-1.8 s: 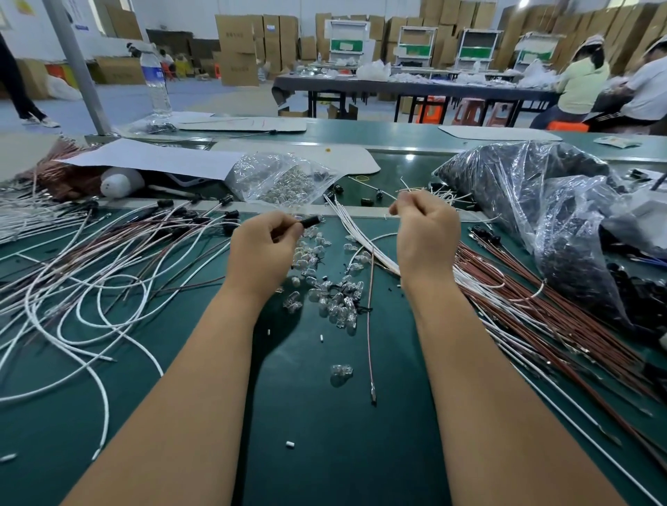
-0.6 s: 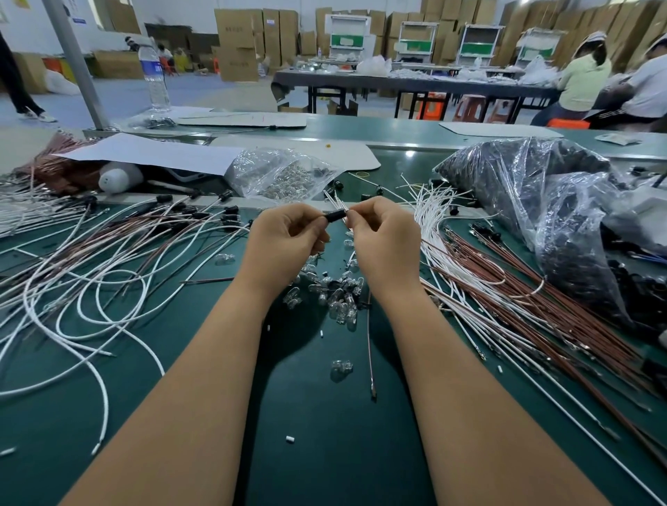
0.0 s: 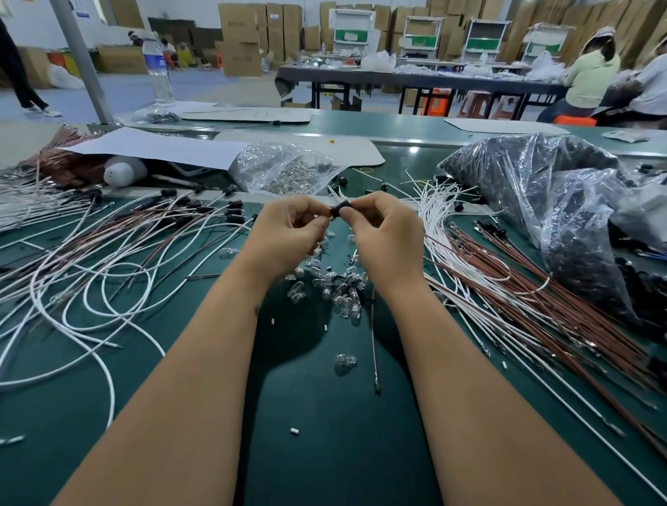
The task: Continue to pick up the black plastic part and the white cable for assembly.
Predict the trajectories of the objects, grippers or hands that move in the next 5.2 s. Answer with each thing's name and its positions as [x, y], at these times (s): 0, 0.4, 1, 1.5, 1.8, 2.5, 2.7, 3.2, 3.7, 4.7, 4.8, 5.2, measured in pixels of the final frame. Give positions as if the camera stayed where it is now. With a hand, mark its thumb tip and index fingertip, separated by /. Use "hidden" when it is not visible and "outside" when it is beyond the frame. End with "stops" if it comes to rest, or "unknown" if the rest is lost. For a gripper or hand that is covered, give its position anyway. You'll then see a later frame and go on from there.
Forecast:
black plastic socket with wire leads: [338, 210] [304, 206] [331, 201] [333, 214] [335, 217] [337, 228] [340, 226] [334, 228] [316, 201] [330, 216] [330, 217] [333, 230]
small clear plastic insert: hidden hidden [334, 213] [350, 208] [349, 214] [348, 226] [350, 224] hidden hidden [344, 209] [344, 210] hidden
left hand: [324, 220]/[335, 219] [297, 210]/[300, 213] [327, 211]/[329, 211] [323, 219]/[330, 219] [325, 224]/[332, 224] [329, 229]/[330, 233] [332, 228]/[334, 232] [327, 226]/[329, 233] [314, 208]/[320, 206] [318, 220]/[325, 221] [320, 221]/[327, 222] [326, 229]/[326, 232]
right hand: [342, 206]/[347, 207] [308, 262]/[306, 262] [345, 222]/[334, 217] [357, 208]/[349, 200] [354, 215]/[344, 209] [350, 220]/[349, 224] [353, 217]/[352, 222] [347, 221]/[349, 229] [378, 199]/[370, 201] [349, 204]/[348, 206] [349, 207]/[348, 209] [344, 223]/[345, 227]

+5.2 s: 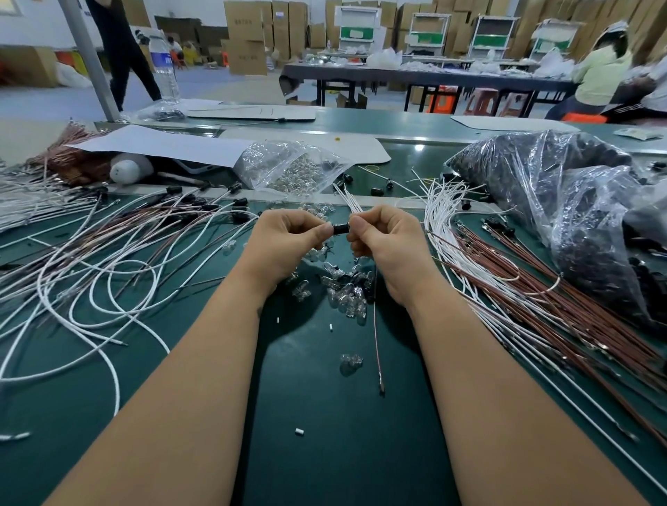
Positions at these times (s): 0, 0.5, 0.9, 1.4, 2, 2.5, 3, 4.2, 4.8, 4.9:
black plastic socket with wire leads: [340, 228] [339, 228] [323, 209] [324, 211] [334, 216] [339, 221] [343, 228] [340, 226] stops
small clear plastic insert: hidden hidden hidden hidden [354, 213] [355, 218] hidden hidden [365, 222] [361, 220]
left hand: [333, 227]/[333, 230] [336, 226]/[333, 229] [316, 206]/[317, 215] [316, 209]/[317, 220] [324, 215]/[325, 224] [332, 221]/[333, 225] [335, 227]/[333, 227] [332, 226]/[332, 229] stops
right hand: [351, 222]/[352, 226] [350, 224]/[351, 228] [358, 232]/[336, 222] [337, 260]/[322, 261] [355, 218]/[354, 207] [362, 213]/[359, 213] [355, 220]/[354, 225] [351, 221]/[353, 229] [371, 209]/[370, 210] [365, 207]/[362, 210]

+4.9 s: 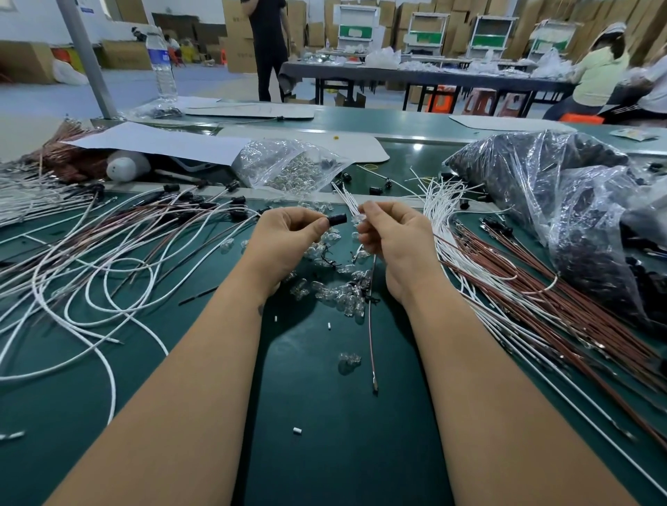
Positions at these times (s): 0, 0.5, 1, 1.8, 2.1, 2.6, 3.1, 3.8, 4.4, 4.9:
black plastic socket with wire leads: [337, 220] [342, 225] [343, 225] [345, 222] [345, 223] [348, 220] [318, 194] [326, 199] [300, 179] [274, 176]
left hand: [328, 222]/[331, 222] [333, 226]/[337, 225] [335, 226]/[337, 225] [337, 219]/[341, 226] [337, 219]/[339, 224] [340, 217]/[343, 222] [318, 198]/[323, 191] [329, 207]/[339, 201] [294, 197]/[304, 197] [267, 189]/[275, 190]
right hand: [364, 205]/[360, 209] [359, 212]/[365, 221] [359, 213]/[366, 220] [356, 212]/[366, 225] [356, 216]/[364, 225] [356, 211]/[363, 221] [368, 199]/[364, 200] [355, 202]/[351, 202] [370, 208]/[368, 205] [285, 291]/[278, 278]

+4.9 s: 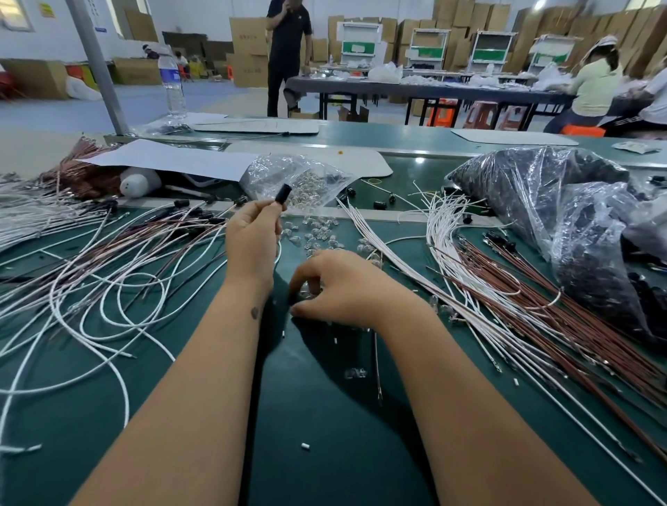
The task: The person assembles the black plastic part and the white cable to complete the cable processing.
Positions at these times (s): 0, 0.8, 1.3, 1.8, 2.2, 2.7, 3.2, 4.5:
black plastic socket with wire leads: [282, 194] [343, 226] [348, 232] [346, 239] [344, 241] [345, 239] [349, 238] hidden
small clear plastic insert: [303, 297] [367, 224] [363, 228] hidden hidden hidden hidden hidden
left hand: [275, 207]/[283, 207] [332, 231]/[337, 232] [337, 236]/[342, 235] [337, 239]/[340, 238] [336, 241]/[339, 240] [339, 237]/[344, 242] [339, 242]/[344, 249] [62, 101]/[63, 89]
right hand: [292, 306]/[285, 293] [369, 219]/[367, 223] [364, 225]/[366, 226] [358, 235]/[357, 240] [355, 234]/[358, 242] [355, 233]/[356, 236] [360, 234]/[360, 235] [404, 226]/[403, 216]

